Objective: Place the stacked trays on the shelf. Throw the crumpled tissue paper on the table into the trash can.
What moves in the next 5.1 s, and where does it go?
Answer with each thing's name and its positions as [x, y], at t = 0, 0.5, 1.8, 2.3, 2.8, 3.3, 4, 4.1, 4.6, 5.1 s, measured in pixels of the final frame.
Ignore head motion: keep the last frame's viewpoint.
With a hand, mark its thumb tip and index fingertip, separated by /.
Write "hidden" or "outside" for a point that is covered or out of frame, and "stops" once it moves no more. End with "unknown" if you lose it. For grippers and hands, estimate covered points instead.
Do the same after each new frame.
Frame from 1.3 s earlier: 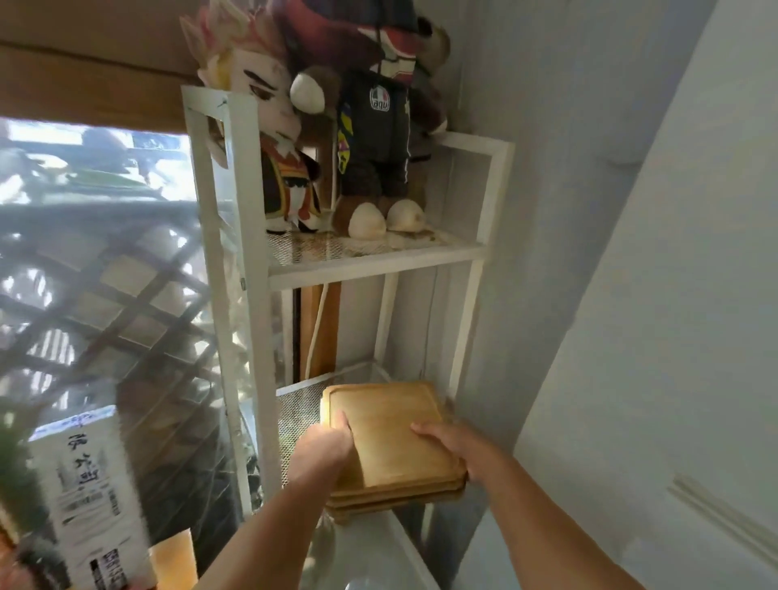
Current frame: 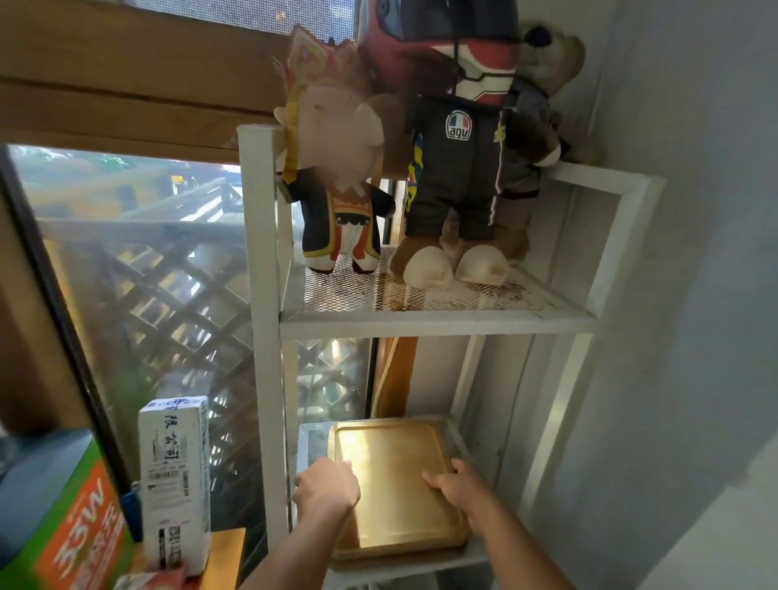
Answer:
stack of wooden trays: [394, 487] [394, 485] [294, 486] stops
left hand: [344, 460]/[333, 485] [342, 466]/[332, 486] outside outside outside outside outside outside outside outside
right hand: [423, 473]/[438, 464] [420, 470]/[442, 456] outside outside outside outside outside outside outside outside

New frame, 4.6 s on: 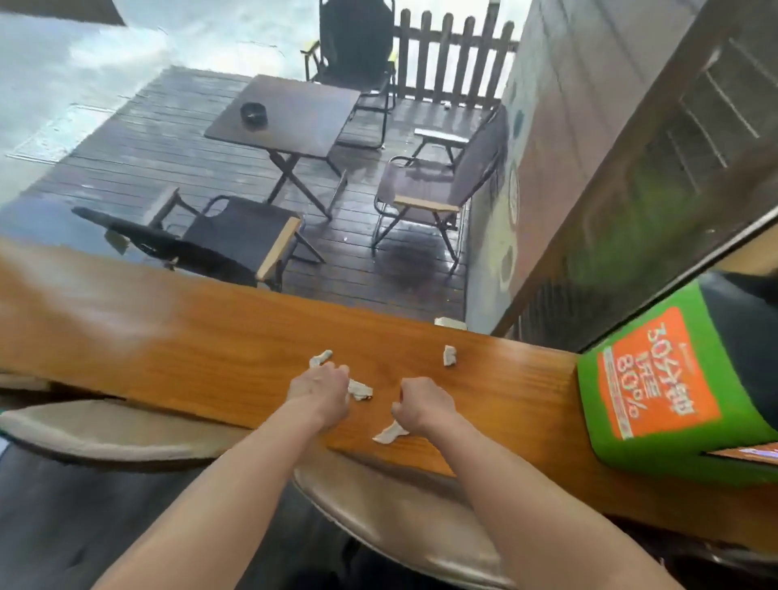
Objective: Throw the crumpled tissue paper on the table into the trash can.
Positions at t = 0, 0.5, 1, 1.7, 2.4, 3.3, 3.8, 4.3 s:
small twisted tissue: [320, 358] [320, 358] [320, 358] [299, 352] hidden hidden hidden hidden
small crumpled tissue: [450, 355] [450, 355] [450, 355] [452, 351] [424, 381] hidden hidden hidden
left hand: [344, 385]/[341, 382] [372, 395]/[379, 376] [349, 396]/[357, 397] [329, 350]/[329, 339] [338, 358]/[335, 370] [480, 443]/[498, 447] outside outside
right hand: [396, 397]/[401, 398] [403, 424]/[430, 408] [401, 429]/[397, 418] [436, 352]/[437, 343] [435, 376]/[430, 375] [515, 485]/[520, 485] outside outside

